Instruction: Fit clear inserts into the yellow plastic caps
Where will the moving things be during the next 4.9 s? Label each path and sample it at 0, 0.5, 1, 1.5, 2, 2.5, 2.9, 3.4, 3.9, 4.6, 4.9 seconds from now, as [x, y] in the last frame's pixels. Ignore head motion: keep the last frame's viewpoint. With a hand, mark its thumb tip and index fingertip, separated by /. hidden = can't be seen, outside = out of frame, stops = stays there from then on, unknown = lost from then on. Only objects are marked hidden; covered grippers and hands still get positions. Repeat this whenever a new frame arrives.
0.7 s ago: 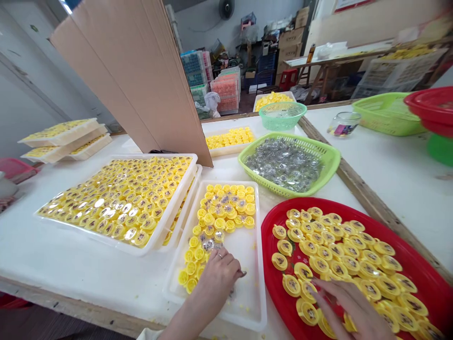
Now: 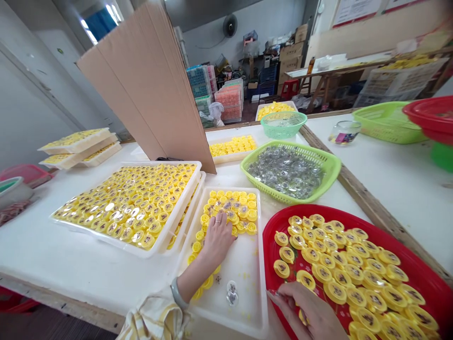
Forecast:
yellow plastic cap: hidden [246, 253] [258, 280] [261, 284] [261, 291] [265, 285] [305, 262] hidden hidden hidden hidden
clear round insert: [272, 294] [278, 280] [261, 280] hidden hidden hidden hidden hidden hidden hidden hidden
clear round insert: [232, 293] [232, 293] [232, 293] [232, 293] [232, 293] [232, 293] [232, 293] [232, 293] [249, 277] [251, 274] [256, 279]
left hand: [235, 234]/[231, 228] [247, 258]/[244, 246] [267, 295]/[271, 282] [271, 296]/[268, 276] [266, 302]/[271, 287] [264, 294]/[261, 266] [219, 250]/[227, 240] [233, 297]/[232, 282] [240, 288]/[238, 273] [258, 286]/[253, 278] [262, 296]/[263, 292]
right hand: [280, 300]/[279, 296] [282, 275]/[284, 284] [264, 274]/[265, 289] [267, 277]/[267, 290] unknown

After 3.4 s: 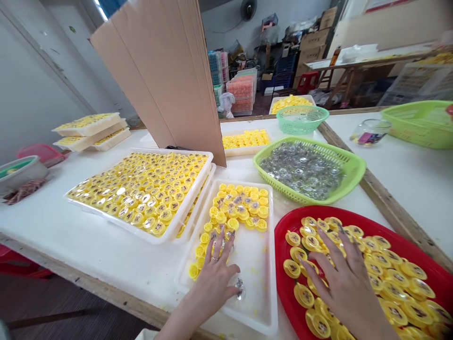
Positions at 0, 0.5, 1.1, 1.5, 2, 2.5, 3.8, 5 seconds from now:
yellow plastic cap: hidden hidden [232, 224] [232, 224] [232, 224] [236, 225] [269, 287] hidden
clear round insert: [239, 287] [261, 275] [264, 272] [270, 278] [272, 291] [279, 281] [274, 286] hidden
left hand: [240, 290]/[239, 276] [249, 284]/[248, 269] [270, 285]/[264, 275] [275, 295]/[276, 292] [259, 279]/[251, 259] [238, 228]/[234, 223] [285, 299]/[278, 287] [309, 334]/[303, 286]
right hand: [307, 263]/[308, 258] [264, 277]/[262, 273] [269, 264]/[265, 269] [274, 279]/[272, 287] [278, 289]/[276, 295] [285, 281]/[287, 291] [282, 284]/[280, 295] unknown

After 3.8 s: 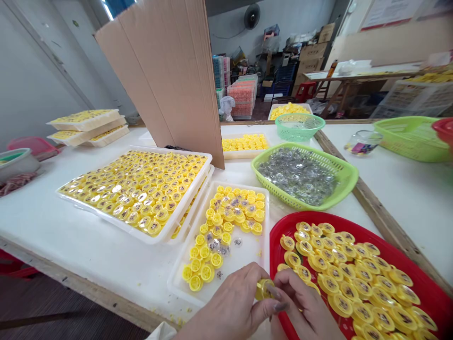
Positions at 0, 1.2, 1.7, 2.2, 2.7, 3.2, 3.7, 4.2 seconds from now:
yellow plastic cap: hidden hidden hidden hidden [228, 237] [229, 236] [238, 242] [255, 278]
clear round insert: hidden hidden hidden hidden hidden [240, 244] [281, 261] [258, 271]
left hand: [279, 303]/[272, 290] [301, 338]/[296, 289] [249, 273]/[257, 267] [226, 241]/[228, 236] [227, 241]/[224, 234] [231, 238]/[225, 231] [237, 249]/[237, 239] [256, 284]/[259, 268]

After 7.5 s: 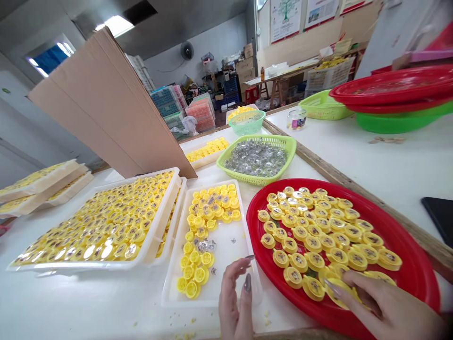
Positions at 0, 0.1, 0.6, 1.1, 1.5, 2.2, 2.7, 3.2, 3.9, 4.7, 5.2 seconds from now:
yellow plastic cap: [338, 292] [346, 306] [333, 299] [332, 299] [332, 299] hidden hidden hidden hidden hidden hidden
yellow plastic cap: hidden hidden hidden hidden [205, 258] [205, 259] [208, 260] [214, 263] [236, 272] [245, 276] [240, 277]
clear round insert: [230, 280] [230, 280] [230, 280] [230, 280] [230, 280] [228, 280] [238, 270] [252, 256] [244, 263] [248, 275] hidden
left hand: [243, 278]/[241, 260] [242, 277]/[240, 261] [243, 276]/[244, 266] [239, 274]/[240, 264] [220, 270]/[226, 263] [206, 262]/[200, 258] [208, 263]/[206, 254] [216, 267]/[213, 258] [249, 277]/[241, 269] [261, 294]/[257, 268] [241, 279]/[247, 266]
right hand: [332, 287]/[334, 278] [340, 294]/[346, 292] [334, 284]/[323, 271] [277, 247]/[262, 232] [274, 242]/[264, 222] [225, 294]/[229, 273] [233, 275]/[231, 272] [252, 253]/[255, 259] [248, 259]/[243, 257] [258, 270]/[247, 248] [251, 270]/[246, 247]

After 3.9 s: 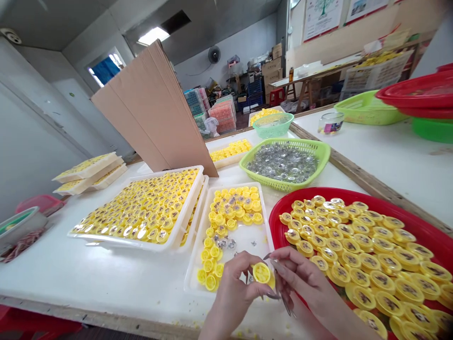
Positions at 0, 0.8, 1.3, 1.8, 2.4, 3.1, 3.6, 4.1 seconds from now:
yellow plastic cap: [262, 273] [274, 278] [266, 278] [256, 282] [337, 276] hidden hidden hidden
yellow plastic cap: hidden hidden hidden hidden [217, 250] [305, 280] hidden hidden
clear round insert: [272, 265] [277, 278] hidden hidden hidden hidden hidden hidden
left hand: [276, 281]/[265, 271] [291, 299]/[283, 273] [266, 281]/[270, 271] unknown
right hand: [276, 262]/[269, 260] [287, 275]/[273, 251] [279, 273]/[272, 250] [269, 276]/[262, 259] [343, 310]/[338, 310] [342, 305]/[339, 316] [258, 245]/[263, 251] [246, 286]/[250, 277]

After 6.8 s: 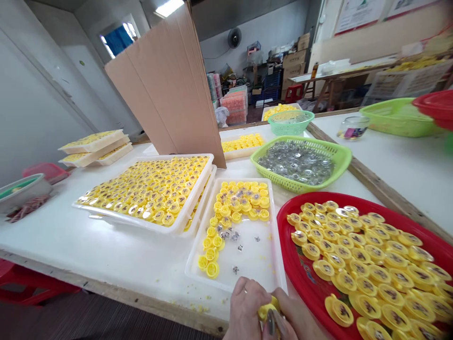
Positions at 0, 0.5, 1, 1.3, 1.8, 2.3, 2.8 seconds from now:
yellow plastic cap: [218, 242] [218, 242] [218, 245] [221, 247] [230, 251] [238, 254] [254, 255]
clear round insert: [236, 270] [236, 270] [236, 270] [236, 270] [255, 259] [260, 260] [255, 254]
left hand: [272, 319]/[273, 300] [272, 291]/[267, 265] [219, 248]/[215, 238] [221, 250]/[219, 240] [229, 254]/[229, 247] [245, 257]/[239, 247] [255, 274]/[254, 246]

